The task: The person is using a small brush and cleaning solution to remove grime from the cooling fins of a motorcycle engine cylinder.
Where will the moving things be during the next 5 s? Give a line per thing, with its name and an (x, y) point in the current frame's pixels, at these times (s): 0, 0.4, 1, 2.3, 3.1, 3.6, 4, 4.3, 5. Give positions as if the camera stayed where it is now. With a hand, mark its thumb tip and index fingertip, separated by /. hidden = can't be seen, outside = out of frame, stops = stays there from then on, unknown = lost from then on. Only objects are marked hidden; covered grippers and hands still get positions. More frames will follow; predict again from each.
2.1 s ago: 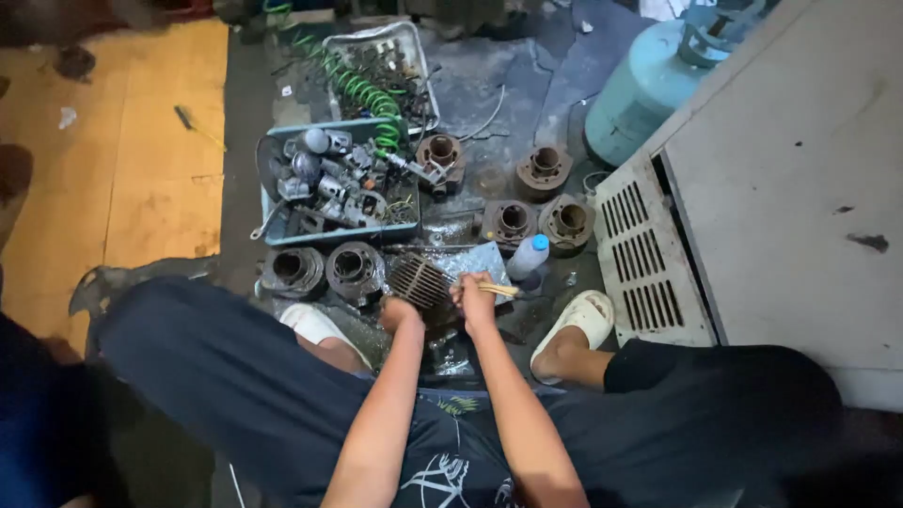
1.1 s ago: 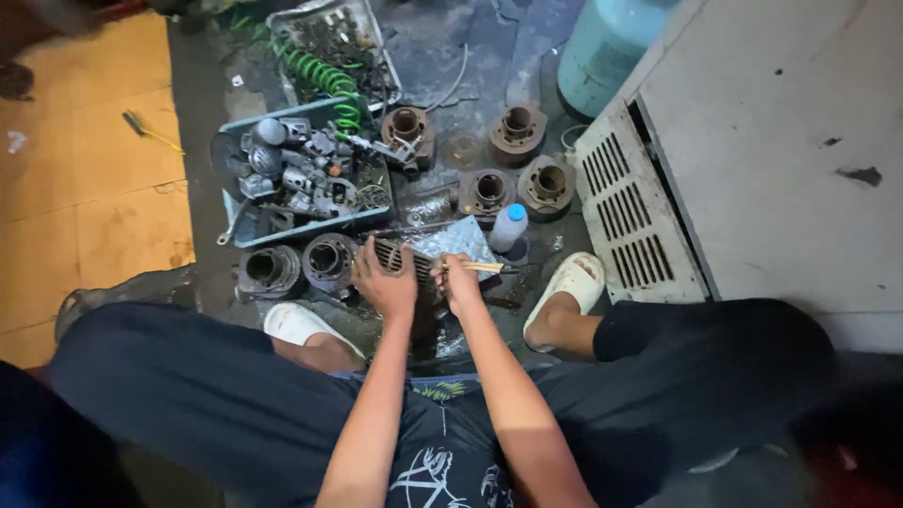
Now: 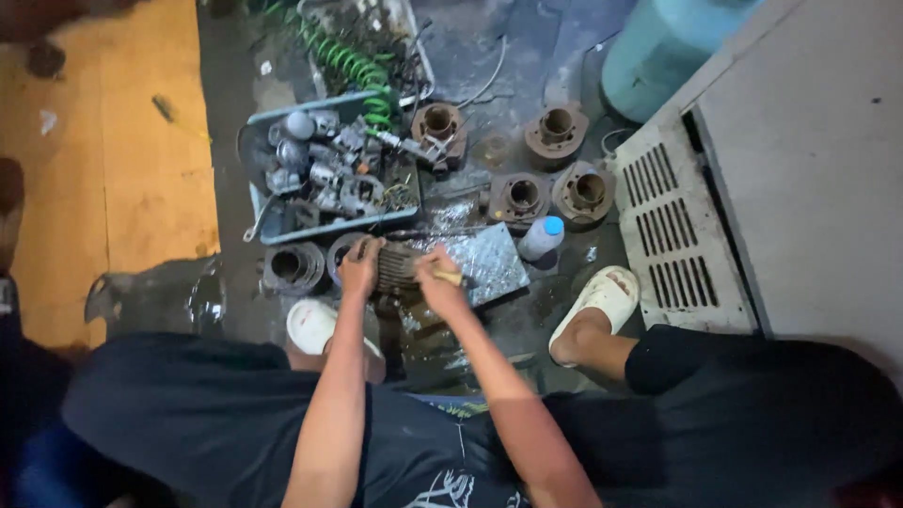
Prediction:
finned rusty engine cylinder: (397, 268) (397, 270) (399, 267) (423, 276) (420, 262) stops
small wooden-handled brush: (440, 274) (445, 280) (446, 275) (471, 279) (470, 271) (476, 277) (457, 276) (454, 278) (482, 273)
left hand: (386, 236)/(369, 238) (380, 236)/(366, 239) (387, 237)/(363, 242) (411, 239)/(403, 245) (402, 230)/(395, 239) (402, 231)/(391, 241) stops
right hand: (419, 271)/(418, 266) (442, 261)/(441, 268) (423, 263)/(429, 264) (457, 268)/(465, 271) (437, 259)/(451, 260) (445, 269)/(465, 273) (425, 265)/(441, 266) (420, 271)/(436, 266) (457, 267)/(468, 264)

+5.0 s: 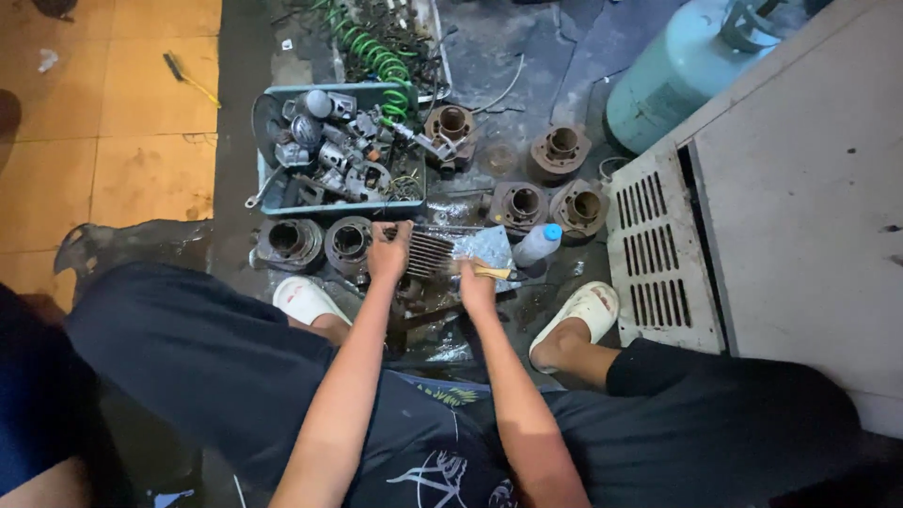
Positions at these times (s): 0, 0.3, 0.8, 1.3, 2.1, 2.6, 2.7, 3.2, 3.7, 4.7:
finned rusty engine cylinder: (425, 253) (413, 253) (384, 262) (393, 260) (394, 261) (400, 261) (399, 262) (402, 263) (402, 259) (423, 250)
small wooden-handled brush: (481, 270) (475, 265) (444, 259) (455, 265) (449, 264) (461, 264) (463, 264) (459, 270) (461, 261) (454, 276)
left hand: (412, 218)/(393, 227) (394, 217)/(381, 224) (364, 229)/(375, 236) (379, 220)/(367, 225) (383, 223)/(379, 224) (385, 224)/(383, 222) (387, 224)/(383, 223) (389, 225)/(387, 228) (388, 223)/(385, 226) (417, 224)/(405, 231)
right hand: (459, 260)/(468, 259) (450, 255)/(452, 256) (409, 251)/(416, 253) (441, 257)/(446, 265) (414, 255)/(425, 261) (441, 250)/(452, 254) (432, 253)/(443, 263) (436, 256)/(436, 264) (432, 246)/(434, 249) (430, 253)/(444, 257)

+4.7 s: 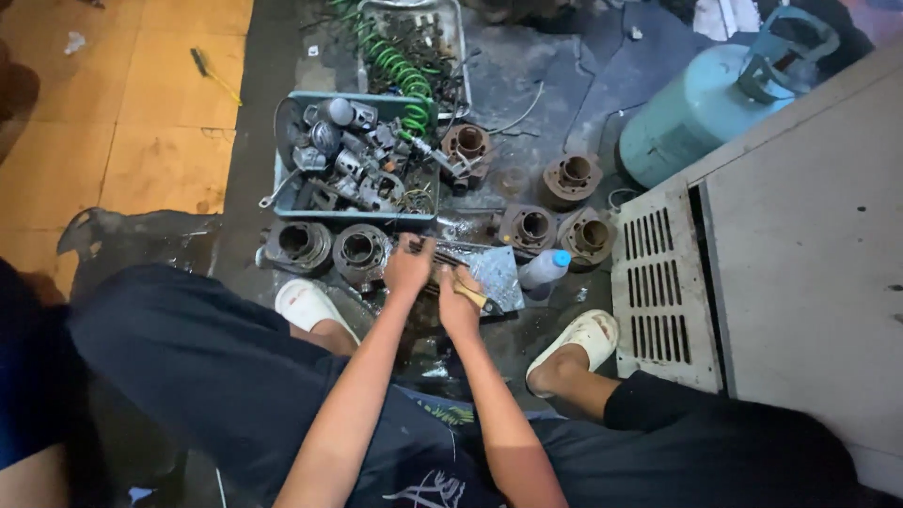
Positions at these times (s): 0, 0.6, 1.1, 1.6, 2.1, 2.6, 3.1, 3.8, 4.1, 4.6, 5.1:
finned rusty engine cylinder: (437, 264) (442, 275) (442, 272) (444, 274) (449, 277) (440, 275) (414, 267) (404, 268) stops
small wooden-handled brush: (466, 292) (494, 313) (485, 291) (491, 281) (496, 284) (489, 289) (480, 278) (455, 272) (459, 270) (464, 288) (452, 278)
left hand: (435, 238)/(421, 244) (427, 241)/(419, 249) (431, 241)/(414, 245) (435, 244)/(432, 247) (442, 247)/(431, 256) (463, 267)/(424, 249) (417, 240)/(393, 238) (405, 237)/(390, 237) (397, 240)/(387, 240) (393, 233)/(374, 238) (395, 235)/(384, 240)
right hand: (445, 267)/(456, 272) (474, 303)/(483, 309) (458, 270)/(465, 274) (472, 275)/(477, 277) (484, 268)/(482, 273) (473, 276)/(480, 275) (461, 263)/(457, 274) (426, 261)/(431, 264) (427, 262)/(432, 266) (450, 280)/(454, 284) (426, 264)/(423, 271)

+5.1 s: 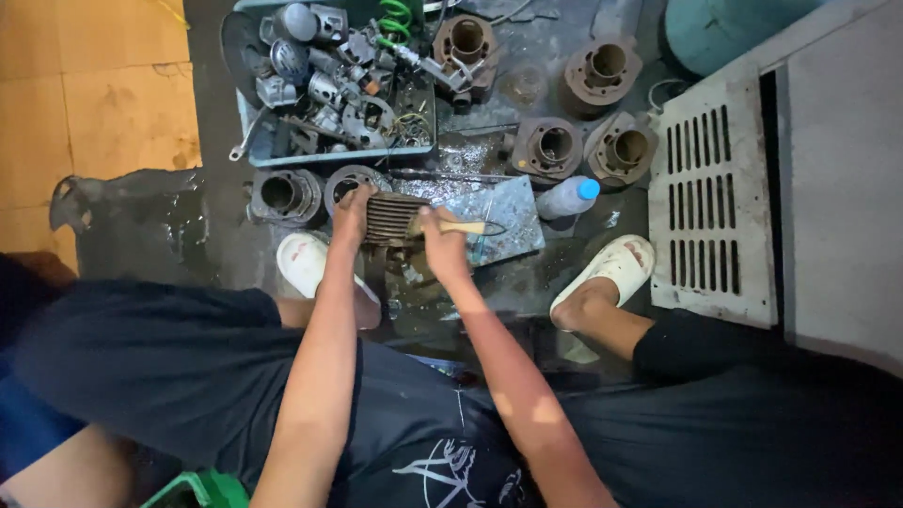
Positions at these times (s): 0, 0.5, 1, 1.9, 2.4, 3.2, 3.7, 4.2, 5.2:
small wooden-handled brush: (457, 226) (473, 236) (423, 251) (432, 265) (431, 259) (402, 272) (395, 273) (447, 256) (434, 270)
right hand: (425, 212)/(422, 220) (456, 223)/(455, 231) (394, 234)/(396, 240) (406, 254)/(419, 247) (410, 249)/(422, 247) (383, 263)/(394, 265) (382, 273)/(391, 272) (421, 248)/(427, 251) (405, 251)/(415, 260)

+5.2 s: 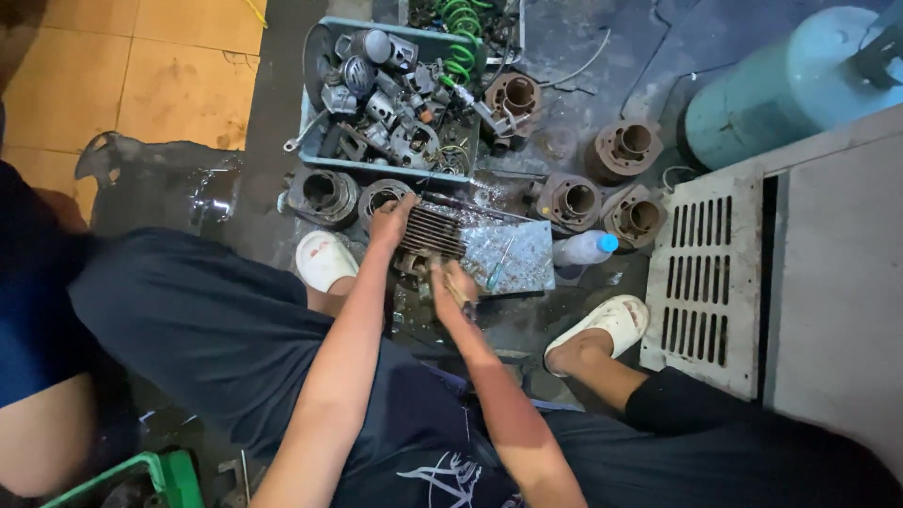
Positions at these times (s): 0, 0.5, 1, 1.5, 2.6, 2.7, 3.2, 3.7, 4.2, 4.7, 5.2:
finned rusty engine cylinder: (429, 237) (430, 239) (435, 237) (435, 239) (425, 238) (422, 236) (435, 240) (466, 258) (459, 255) (456, 257) (449, 252)
small wooden-handled brush: (454, 289) (479, 277) (433, 279) (484, 271) (490, 252) (488, 250) (493, 254) (507, 263) (517, 250) (501, 256) (505, 253)
left hand: (420, 195)/(409, 203) (427, 201)/(412, 206) (424, 202)/(413, 210) (429, 200)/(408, 195) (419, 185)/(410, 195) (419, 193)/(403, 205) (445, 213)/(407, 209) (476, 226)/(437, 227) (439, 222)/(429, 229) (446, 223)/(434, 221) (435, 221)/(428, 224)
right hand: (432, 266)/(438, 277) (461, 263)/(468, 268) (405, 254)/(411, 262) (475, 248)/(465, 259) (476, 232)/(471, 229) (473, 225)/(467, 225) (478, 234)/(474, 239) (506, 245)/(495, 249) (498, 239)/(489, 243) (481, 241)/(473, 246) (490, 247)/(494, 246)

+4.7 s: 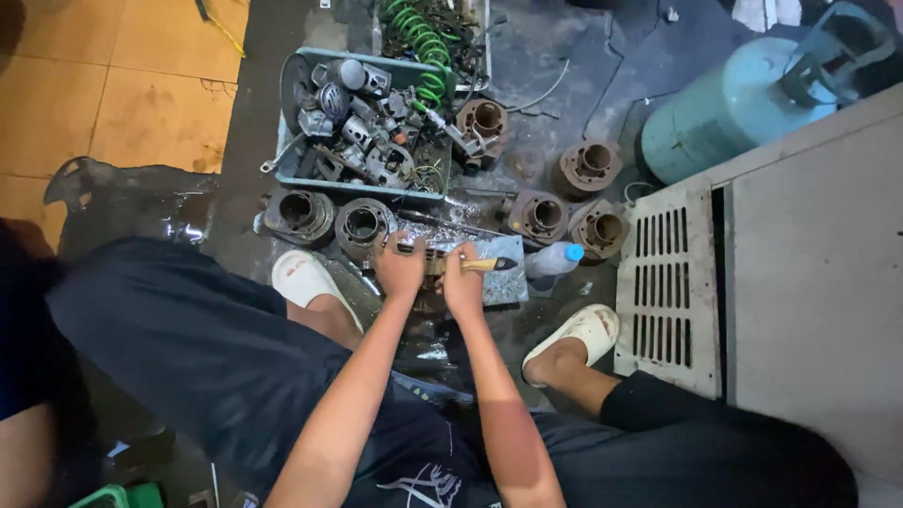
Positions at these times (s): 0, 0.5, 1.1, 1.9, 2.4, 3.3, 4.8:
finned rusty engine cylinder: (430, 268) (424, 264) (413, 262) (402, 265) stops
small wooden-handled brush: (473, 265) (478, 265) (472, 258) (452, 271) (453, 279) (444, 273) (457, 262)
left hand: (419, 235)/(408, 234) (409, 234)/(402, 238) (394, 226)/(393, 235) (385, 228)/(383, 237) stops
right hand: (453, 251)/(446, 257) (464, 260)/(467, 258) (453, 250)/(464, 246) (430, 263)/(433, 263) (435, 270)/(442, 270) (423, 255)/(424, 260) (435, 249)/(439, 255)

